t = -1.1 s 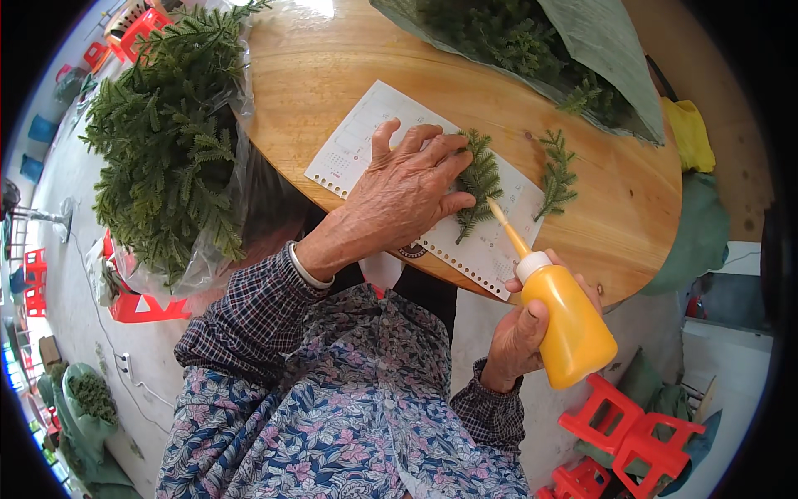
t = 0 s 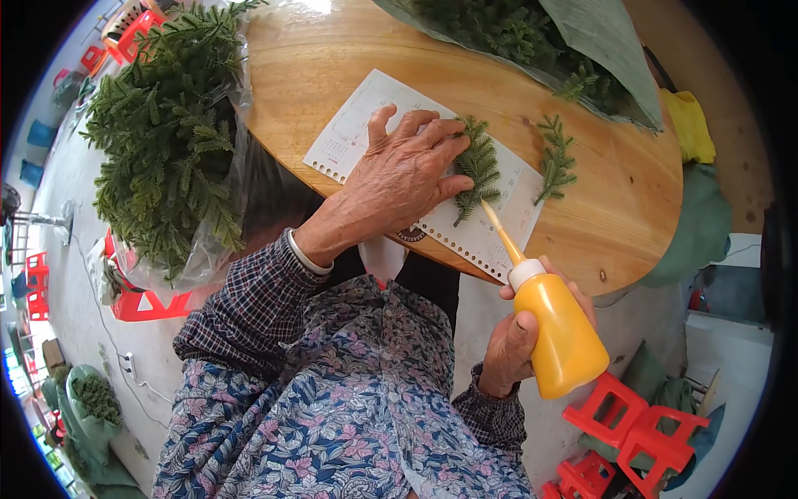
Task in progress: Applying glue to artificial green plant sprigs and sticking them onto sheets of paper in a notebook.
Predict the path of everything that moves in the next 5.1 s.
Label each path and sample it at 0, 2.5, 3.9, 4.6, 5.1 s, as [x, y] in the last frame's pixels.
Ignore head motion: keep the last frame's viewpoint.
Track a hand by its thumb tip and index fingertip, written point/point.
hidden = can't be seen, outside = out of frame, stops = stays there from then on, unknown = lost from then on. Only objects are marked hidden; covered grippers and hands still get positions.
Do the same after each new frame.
yellow glue squeeze bottle: [556, 331] [550, 362] [592, 316] [602, 290] [587, 240]
artificial green fir sprig: hidden hidden [501, 177] [489, 157] [460, 122]
right hand: [520, 317]/[574, 285] [506, 352]/[564, 312] [588, 310]/[596, 279] [604, 281]/[593, 252] [564, 242]/[595, 250]

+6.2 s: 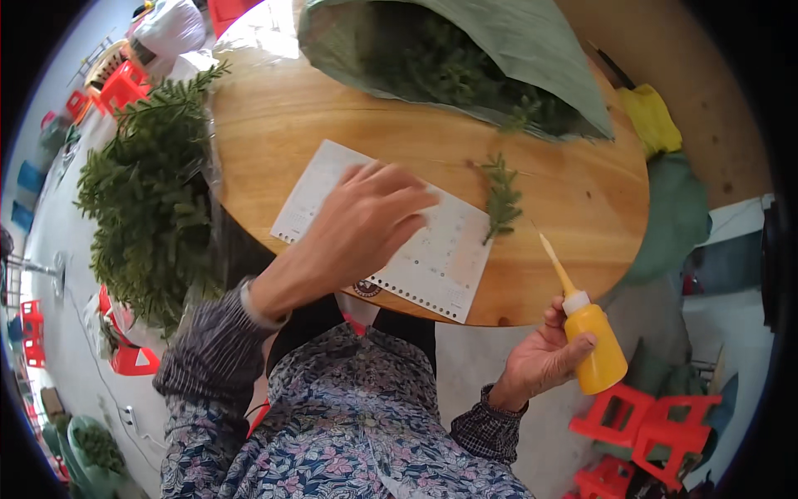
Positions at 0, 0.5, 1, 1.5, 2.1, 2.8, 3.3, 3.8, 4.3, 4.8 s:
yellow glue squeeze bottle: [592, 346] [592, 366] [591, 356] [588, 345] [524, 221] [520, 224] [530, 234] [535, 246] [540, 259] [544, 268]
artificial green fir sprig: [501, 198] [498, 203] [396, 218] [403, 209] [406, 211] [397, 209] [401, 209] stops
left hand: [414, 222]/[429, 204] [474, 184]/[486, 173] [369, 196]/[382, 184] [389, 230]/[397, 203] stops
right hand: [597, 342]/[596, 308] [594, 363]/[600, 329] [595, 357]/[598, 314] [587, 350]/[596, 298] [484, 208]/[512, 181] [485, 210]/[511, 184] [492, 220]/[519, 195] [498, 231]/[526, 203] [498, 244]/[533, 216] [501, 255]/[536, 225]

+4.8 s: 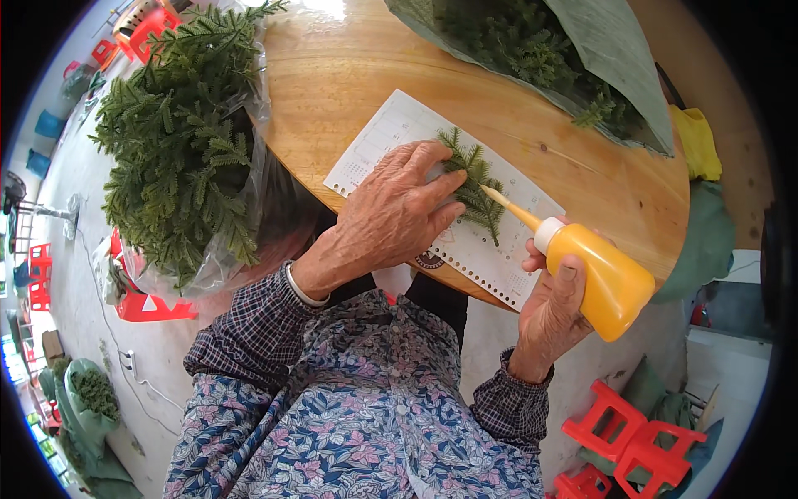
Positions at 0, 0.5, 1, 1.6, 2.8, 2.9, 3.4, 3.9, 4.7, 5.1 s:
yellow glue squeeze bottle: [597, 277] [599, 295] [594, 316] [594, 330] [590, 353] [589, 354] [600, 336] [605, 300] [610, 304] [604, 310]
left hand: [452, 208]/[459, 179] [452, 209]/[457, 181] [450, 209]/[457, 180] [450, 209]/[457, 182] [452, 206]/[458, 182] [452, 204]/[459, 181] [442, 162]/[452, 153] [455, 199]/[481, 150] [153, 47]/[160, 22] [466, 87]/[475, 79]
right hand: [563, 255]/[596, 232] [570, 276]/[600, 251] [575, 299]/[600, 272] [579, 316]/[597, 287] [581, 346]/[592, 315] [582, 345]/[593, 315] [604, 327]/[591, 296] [616, 305]/[601, 286] [619, 303]/[603, 278] [609, 307]/[598, 277]

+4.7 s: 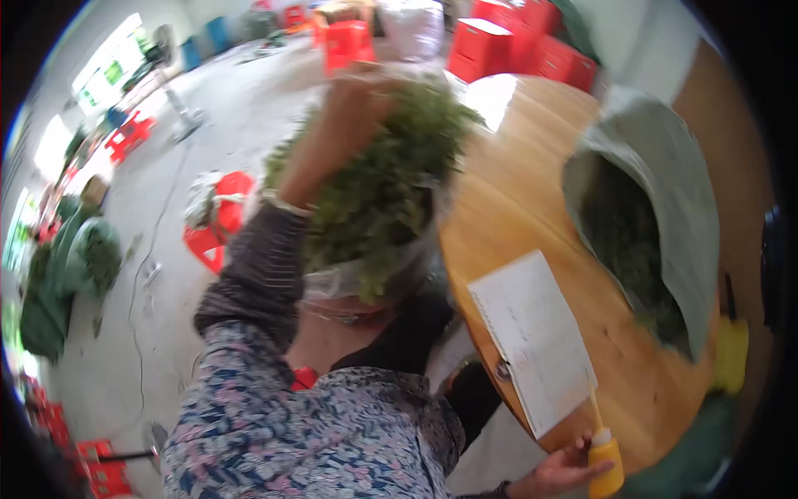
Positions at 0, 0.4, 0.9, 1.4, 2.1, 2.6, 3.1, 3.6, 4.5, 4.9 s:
yellow glue squeeze bottle: [605, 464] [599, 464] [594, 467] [598, 472] [600, 473] [605, 468] [616, 422] [615, 412] [608, 412] [605, 421]
artificial green fir sprig: hidden hidden [605, 268] [557, 336] [549, 328] [545, 342] [548, 345] [554, 350] stops
left hand: [395, 106]/[410, 91] [572, 266]/[580, 262] [589, 264]/[592, 263] [533, 342]/[548, 330] [541, 326]/[554, 311] [537, 349]/[553, 318] [540, 363]/[556, 310] [545, 367]/[561, 313] stops
right hand: [612, 464]/[607, 444] [604, 461]/[604, 439] [598, 464]/[603, 443] [605, 472]/[607, 447] [609, 475]/[606, 447] [613, 469]/[609, 442] [604, 403]/[629, 393] [592, 386]/[627, 383] [578, 380]/[615, 381] [575, 387]/[611, 388]

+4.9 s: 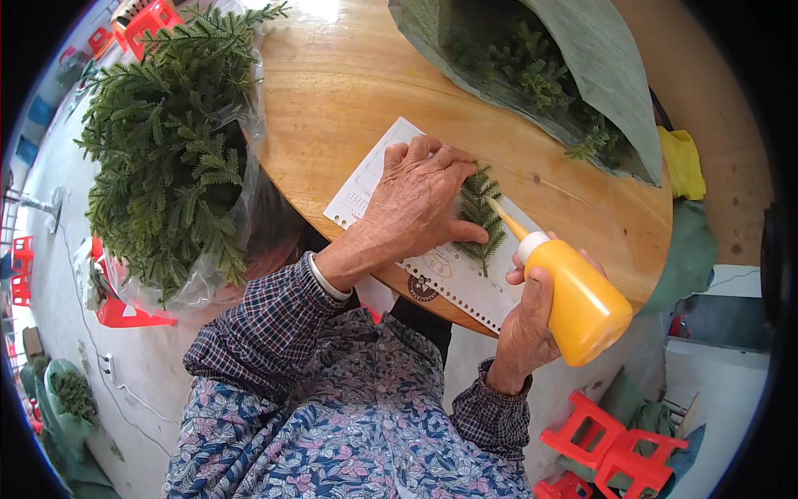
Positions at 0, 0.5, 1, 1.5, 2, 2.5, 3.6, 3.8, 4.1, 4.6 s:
yellow glue squeeze bottle: [575, 297] [572, 310] [569, 324] [571, 333] [567, 334] [567, 335] [567, 353] [568, 356] [567, 361] [568, 363]
right hand: [521, 265]/[568, 252] [524, 278]/[571, 265] [536, 294]/[579, 279] [540, 306]/[582, 288] [533, 309]/[578, 290] [533, 310]/[577, 292] [546, 331]/[578, 306] [550, 335]/[576, 307] [540, 341]/[580, 319] [545, 345]/[582, 321]

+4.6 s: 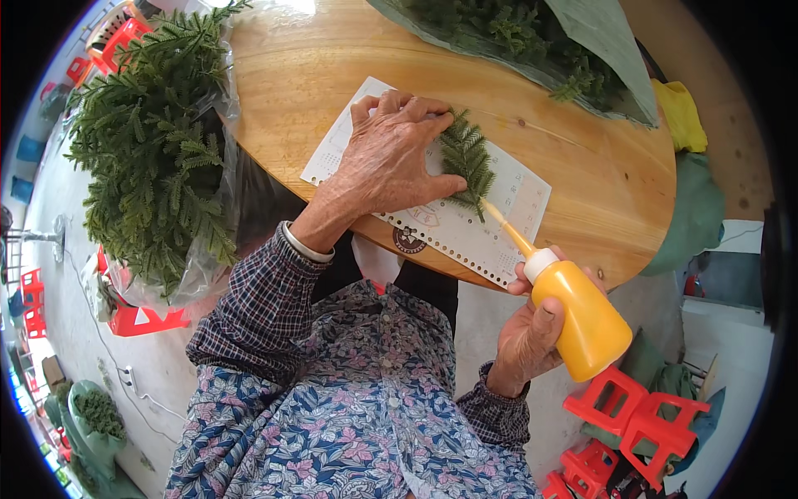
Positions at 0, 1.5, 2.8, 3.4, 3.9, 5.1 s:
yellow glue squeeze bottle: [577, 317] [574, 337] [595, 240] [593, 249] hidden [601, 263]
artificial green fir sprig: hidden [466, 159] [501, 155] [512, 192] [510, 195] hidden
white perforated calendar sheet: [426, 185] [426, 185] [453, 162] [451, 179] [441, 183] [424, 183]
right hand: [549, 297]/[589, 271] [554, 321]/[587, 291] [605, 249]/[596, 229] [614, 241]/[587, 220] [589, 330]/[571, 307] [612, 260]/[589, 233]

